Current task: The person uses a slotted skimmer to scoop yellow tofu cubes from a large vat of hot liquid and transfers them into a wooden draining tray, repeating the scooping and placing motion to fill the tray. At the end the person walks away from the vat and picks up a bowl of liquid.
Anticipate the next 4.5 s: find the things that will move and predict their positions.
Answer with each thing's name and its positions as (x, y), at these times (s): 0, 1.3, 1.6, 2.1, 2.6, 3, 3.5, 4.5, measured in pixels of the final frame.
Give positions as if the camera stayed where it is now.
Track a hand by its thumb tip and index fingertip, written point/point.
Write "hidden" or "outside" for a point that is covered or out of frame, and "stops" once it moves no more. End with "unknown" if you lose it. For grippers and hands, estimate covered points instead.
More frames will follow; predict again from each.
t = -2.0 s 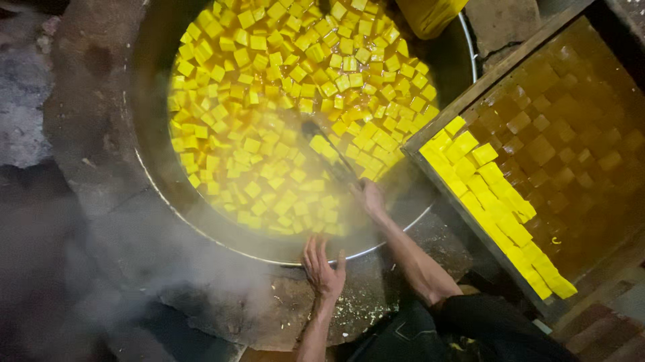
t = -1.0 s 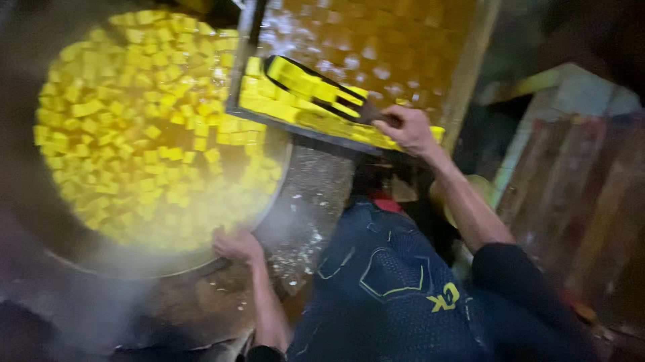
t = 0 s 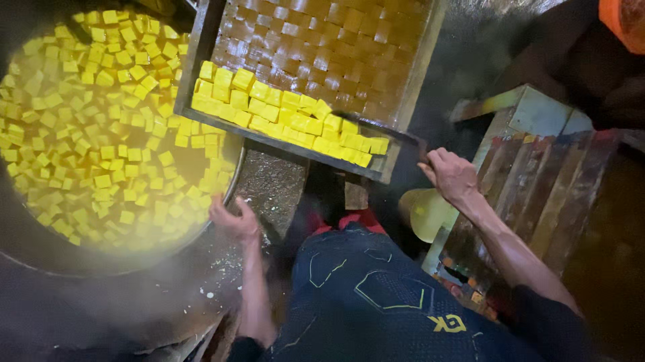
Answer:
black slotted skimmer: (383, 131) (155, 138) (124, 133) (315, 121) (412, 130) (449, 127) (416, 108) (157, 140)
scoop of yellow tofu cubes: hidden hidden (111, 127) (285, 108) (377, 133) (377, 133) hidden hidden
left hand: (239, 197)/(220, 194) (231, 200)/(210, 198) (226, 199)/(203, 198) (208, 210)/(194, 205) (295, 157)/(288, 146) (368, 136)/(370, 109) (315, 161)/(314, 141) (215, 212)/(198, 211)
right hand: (420, 164)/(432, 159) (159, 141)/(176, 139) (158, 145)/(171, 148) (359, 159)/(369, 145) (455, 172)/(453, 156) (456, 188)/(466, 175) (421, 167)/(421, 163) (162, 140)/(175, 134)

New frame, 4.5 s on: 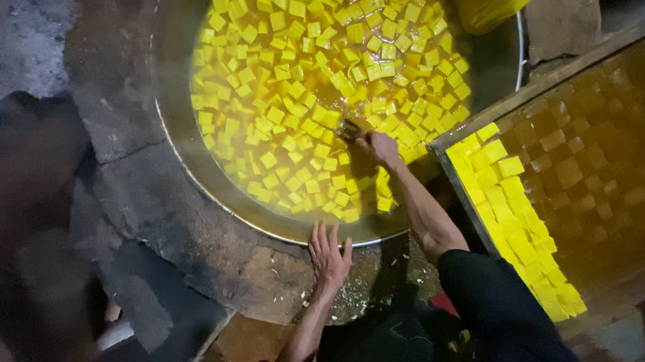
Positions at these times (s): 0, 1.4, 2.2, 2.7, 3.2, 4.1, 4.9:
black slotted skimmer: (346, 131) (370, 137) (529, 187) (539, 180) (541, 178) (394, 144) (337, 121)
scoop of yellow tofu cubes: hidden (361, 125) (523, 146) (513, 157) stops
left hand: (349, 240)/(333, 225) (346, 240)/(332, 226) (338, 233)/(328, 221) (396, 220)/(394, 205) (496, 154)/(507, 136) (345, 225)/(337, 206) (354, 237)/(341, 218)
right hand: (353, 138)/(362, 137) (374, 152)/(379, 157) (544, 234)/(544, 227) (533, 229)/(544, 231) (536, 226)/(553, 229) (425, 200)/(422, 196) (355, 147)/(366, 145)

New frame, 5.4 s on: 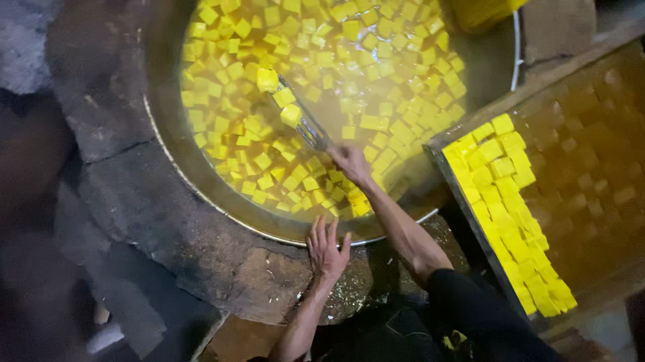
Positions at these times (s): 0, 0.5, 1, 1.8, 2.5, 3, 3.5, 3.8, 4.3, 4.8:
black slotted skimmer: (302, 121) (365, 146) (361, 123) (544, 227) (575, 279) (585, 285) (535, 210) (365, 164) (340, 159) (336, 132)
scoop of yellow tofu cubes: hidden (360, 137) (357, 101) (538, 204) (541, 230) (537, 226) hidden hidden hidden hidden
left hand: (348, 235)/(334, 218) (346, 236)/(332, 220) (342, 237)/(329, 221) (339, 239)/(333, 229) (525, 219)/(541, 202) (472, 253)/(480, 241) (324, 234)/(315, 220) (341, 232)/(323, 216) (342, 242)/(328, 226) (342, 242)/(328, 226)
right hand: (326, 148)/(334, 158) (371, 171)/(382, 175) (363, 138)/(372, 142) (556, 278)/(560, 273) (568, 331)/(580, 338) (572, 333)/(582, 340) (541, 294)/(541, 286) (388, 195)/(392, 202) (341, 172)/(350, 176) (345, 151)/(356, 149)

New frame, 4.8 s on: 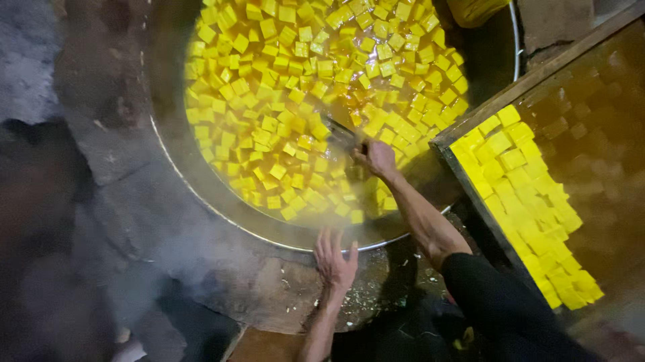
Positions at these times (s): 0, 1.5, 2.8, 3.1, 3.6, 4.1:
black slotted skimmer: (341, 134) (610, 278) (624, 310) (635, 315) (626, 268) (371, 160)
scoop of yellow tofu cubes: (314, 124) (570, 251) (569, 257) (572, 263) hidden hidden
left hand: (355, 244)/(339, 228) (520, 249)/(527, 238) (570, 268)/(581, 243) (544, 263)/(572, 249) (363, 239)/(360, 231) (369, 236)/(353, 220)
right hand: (351, 152)/(361, 149) (621, 328)/(635, 329) outside outside (621, 339)/(626, 335) (388, 184)/(389, 186)

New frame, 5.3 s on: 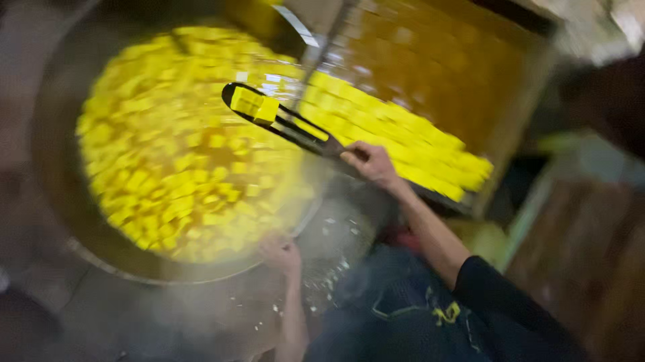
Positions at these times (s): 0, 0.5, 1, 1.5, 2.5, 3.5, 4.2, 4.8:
black slotted skimmer: (287, 123) (532, 156) (534, 166) (553, 189) (268, 167) (227, 164) (215, 138) (390, 82)
scoop of yellow tofu cubes: (254, 105) (506, 133) (479, 145) (469, 152) hidden hidden hidden hidden
scoop of yellow tofu cubes: hidden hidden hidden hidden hidden (203, 153) (201, 123) (375, 63)
left hand: (285, 231)/(269, 227) (306, 200)/(295, 192) (470, 142)/(475, 118) (459, 171)/(474, 147) (297, 226)/(271, 222) (300, 230)/(285, 228) (295, 233)/(282, 232) (269, 216)/(257, 210)
right hand: (345, 155)/(345, 151) (569, 198)/(578, 193) (563, 212)/(571, 211) (569, 244)/(572, 245) (284, 174)/(301, 175) (256, 176)/(266, 177) (232, 158)/(241, 158) (424, 107)/(432, 105)

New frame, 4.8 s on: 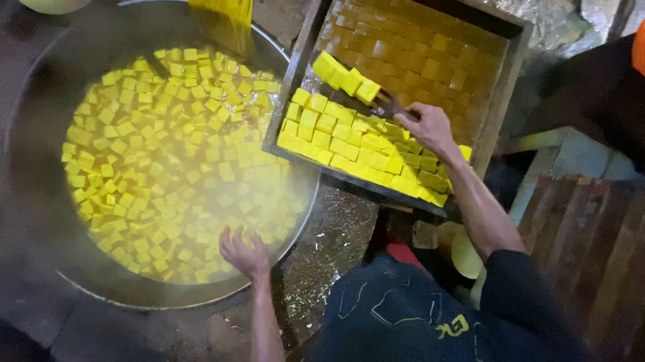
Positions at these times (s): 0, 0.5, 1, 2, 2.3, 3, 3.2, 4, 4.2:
black slotted skimmer: (363, 95) (364, 90) (363, 122) (236, 182) (213, 177) (213, 172) (245, 176) (201, 112) (325, 113)
scoop of yellow tofu cubes: (346, 77) (320, 85) (320, 85) (320, 85) (320, 85) (320, 85) (320, 85) (320, 85) hidden
scoop of yellow tofu cubes: hidden hidden hidden hidden hidden (213, 167) (243, 169) (186, 99) (302, 96)
left hand: (251, 231)/(239, 227) (291, 120)/(284, 106) (325, 120)/(314, 95) (269, 247)/(243, 247) (270, 249)/(245, 248) (271, 252)/(247, 251) (271, 251)/(244, 256) (255, 259)/(233, 257) (254, 253)/(237, 252)
right hand: (396, 117)/(405, 114) (394, 124)/(406, 118) (402, 150)/(410, 148) (241, 189)/(260, 191) (216, 182)/(231, 184) (249, 191)/(257, 192) (265, 192)/(276, 195) (259, 151)/(260, 154) (372, 144)/(372, 141)

